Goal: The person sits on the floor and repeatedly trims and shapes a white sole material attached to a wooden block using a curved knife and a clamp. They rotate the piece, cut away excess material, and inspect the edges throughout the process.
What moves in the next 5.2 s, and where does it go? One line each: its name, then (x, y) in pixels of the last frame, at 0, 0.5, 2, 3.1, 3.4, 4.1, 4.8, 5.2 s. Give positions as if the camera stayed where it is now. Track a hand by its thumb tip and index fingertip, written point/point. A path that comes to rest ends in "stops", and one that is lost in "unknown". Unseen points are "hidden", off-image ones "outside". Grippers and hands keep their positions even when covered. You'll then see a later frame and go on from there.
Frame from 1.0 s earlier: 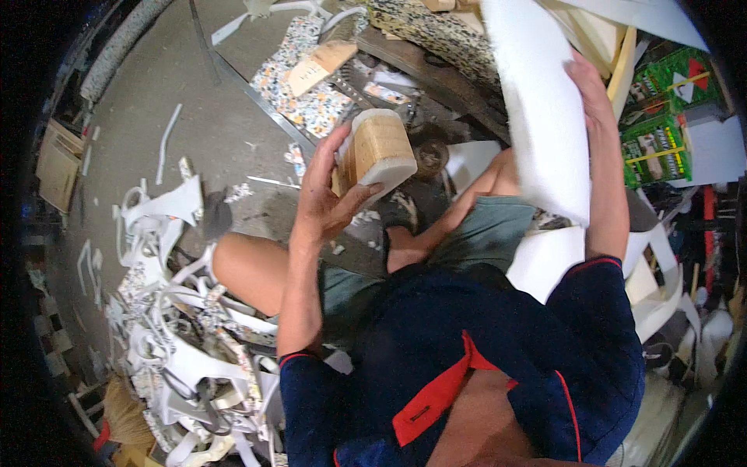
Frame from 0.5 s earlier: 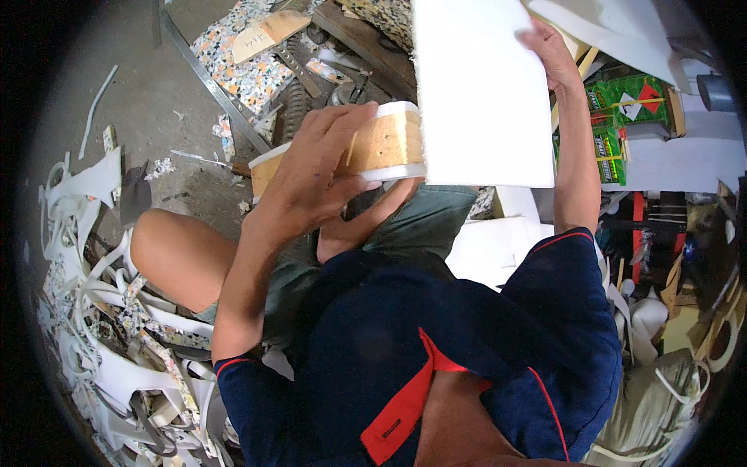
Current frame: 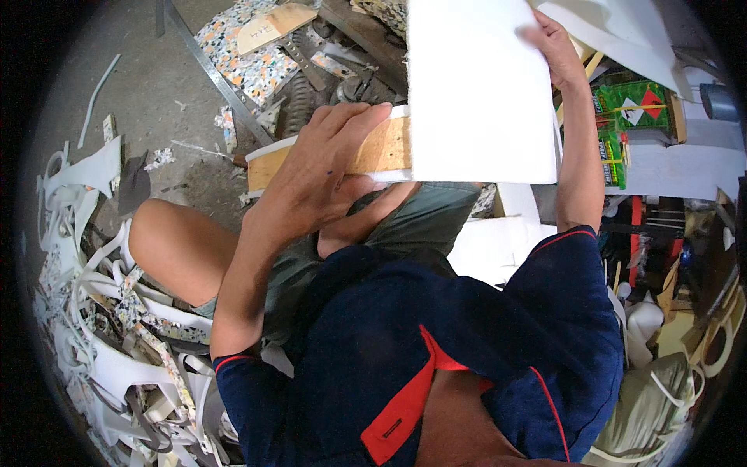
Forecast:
curved wooden block with white foam sides: (357, 152) (367, 158) (367, 127) (359, 120) (360, 120) (359, 120) (351, 130) (345, 140)
white foam sheet: (481, 84) (478, 92) (438, 86) (417, 60) (413, 63) (415, 73) (396, 46) (389, 48)
left hand: (367, 179)/(390, 107) (372, 180)/(418, 106) (381, 155)/(383, 67) (373, 155)/(359, 75) (374, 155)/(364, 77) (370, 153)/(358, 80) (367, 159)/(369, 89) (368, 157)/(371, 112)
right hand: (524, 28)/(508, 18) (516, 31)/(506, 19) (496, 104)/(456, 60) (465, 104)/(435, 70) (461, 103)/(431, 72) (459, 113)/(425, 81) (416, 217)/(431, 70) (387, 220)/(407, 75)

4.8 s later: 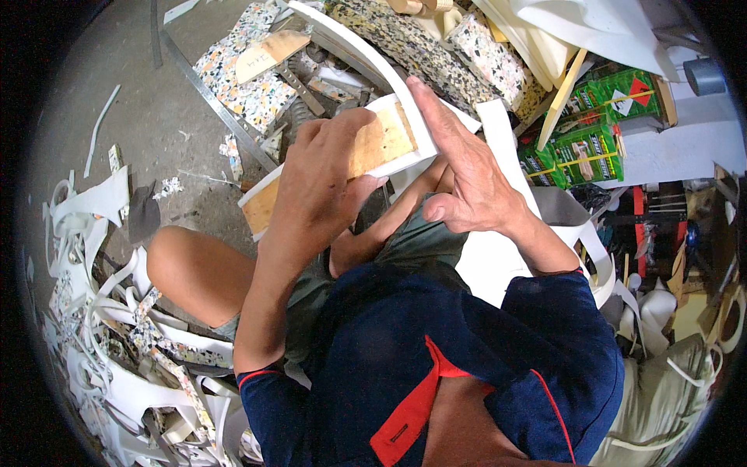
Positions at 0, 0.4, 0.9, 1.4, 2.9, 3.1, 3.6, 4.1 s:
curved wooden block with white foam sides: (354, 152) (349, 162) (348, 130) (291, 114) (265, 127) (262, 132) (227, 126) (218, 125)
white foam sheet: (388, 72) (381, 74) (373, 75) outside (287, 26) (282, 37) (238, 45) (239, 41)
left hand: (370, 178)/(367, 113) (371, 176)/(371, 134) (361, 155)/(335, 78) (279, 78)/(230, 12) (215, 59)/(185, 40) (205, 65)/(182, 49) (139, 69)/(136, 60) (132, 81)/(128, 67)
right hand: (420, 227)/(421, 90) (393, 232)/(400, 97) (404, 189)/(390, 56) (391, 44)/outside (306, 92)/(298, 36) (288, 97)/(282, 42) (372, 131)/(333, 90) (396, 118)/(357, 77)

